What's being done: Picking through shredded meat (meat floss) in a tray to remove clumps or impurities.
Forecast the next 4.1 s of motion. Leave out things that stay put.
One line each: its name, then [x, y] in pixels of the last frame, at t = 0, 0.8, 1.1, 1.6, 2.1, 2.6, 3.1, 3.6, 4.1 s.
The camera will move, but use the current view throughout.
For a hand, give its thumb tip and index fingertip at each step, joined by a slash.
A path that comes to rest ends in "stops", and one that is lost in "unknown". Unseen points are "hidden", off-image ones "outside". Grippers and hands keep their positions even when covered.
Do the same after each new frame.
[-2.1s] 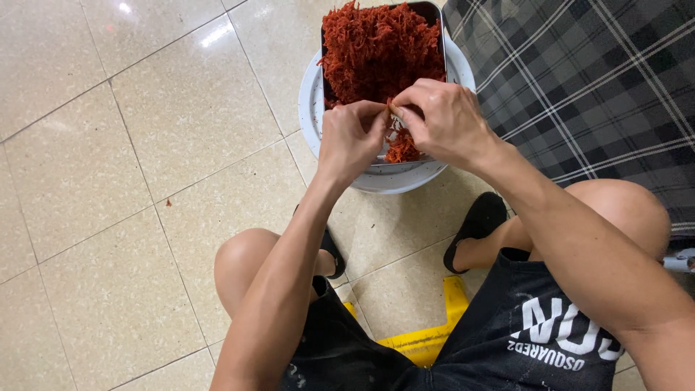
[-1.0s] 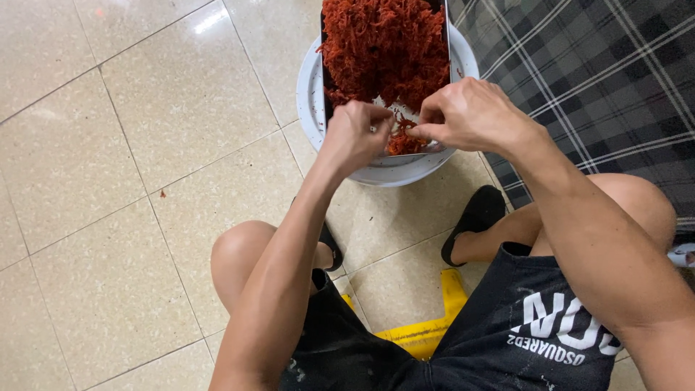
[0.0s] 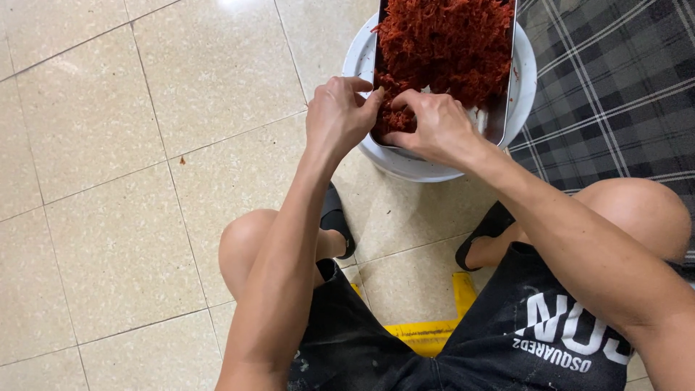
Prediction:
clump of red meat floss: [395, 117] [403, 102] [408, 85] [402, 85] [412, 73] [402, 61] [420, 52] [460, 53] [478, 64]
left hand: [379, 91]/[369, 88] [381, 72]/[372, 75] [375, 43]/[382, 50] [390, 49]/[416, 60] [408, 34]/[415, 50] [409, 18]/[414, 23] [426, 26]/[437, 12] [496, 28]/[501, 31] [515, 38]/[521, 40]
right hand: [385, 139]/[397, 102] [416, 112]/[411, 90] [417, 90]/[414, 65] [424, 81]/[420, 56] [436, 57]/[436, 54] [422, 36]/[416, 38] outside/[482, 12] [514, 11]/[517, 17] [535, 14]/[537, 20]

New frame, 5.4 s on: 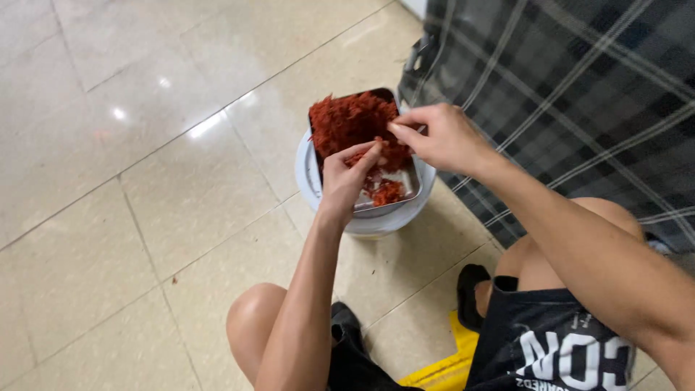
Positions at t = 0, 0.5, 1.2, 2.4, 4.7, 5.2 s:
clump of red meat floss: [367, 163] [362, 169] [357, 167] [364, 167] hidden [399, 163]
right hand: [391, 125]/[389, 123] [390, 156]/[387, 152] [412, 140]/[411, 135] [396, 156]/[394, 152] unknown

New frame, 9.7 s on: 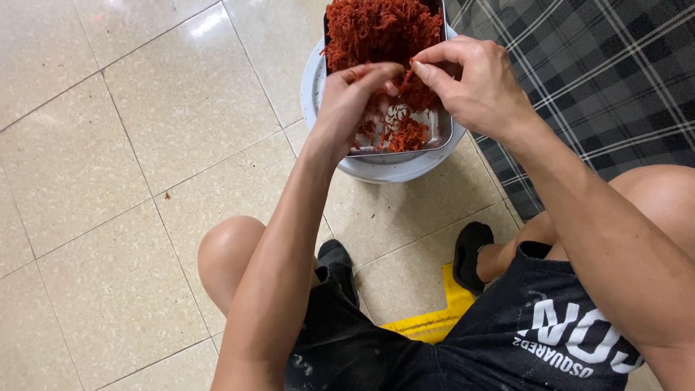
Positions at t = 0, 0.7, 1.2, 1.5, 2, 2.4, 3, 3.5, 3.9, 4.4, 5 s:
clump of red meat floss: [375, 100] [380, 94] [380, 95] [381, 96] [372, 90] [381, 95] [369, 91] [380, 96] [382, 98] [370, 107] [362, 94]
left hand: [389, 70]/[397, 70] [401, 84]/[408, 85] [401, 85]/[404, 80] [401, 86]/[405, 83] [387, 82]/[387, 78] [398, 87]/[405, 79] [382, 85]/[385, 80] [394, 89]/[401, 80] [396, 90]/[402, 81] [378, 104]/[384, 102] [374, 95]/[377, 91]
right hand: [419, 69]/[420, 62] [416, 79]/[414, 74] [417, 81]/[413, 77] [417, 85]/[414, 81] [428, 65]/[428, 66] [417, 78]/[417, 76] [439, 51]/[439, 50] [415, 79]/[414, 75] [418, 81]/[415, 80] [430, 76]/[427, 73] [403, 120]/[395, 111]

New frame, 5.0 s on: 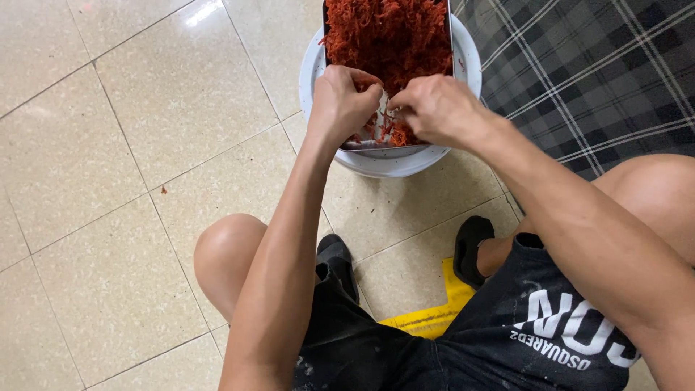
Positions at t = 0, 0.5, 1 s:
left hand: [375, 88]/[378, 83] [373, 84]/[372, 84] [394, 82]/[396, 75]
right hand: [404, 113]/[396, 104] [406, 119]/[403, 117] [410, 88]/[409, 83]

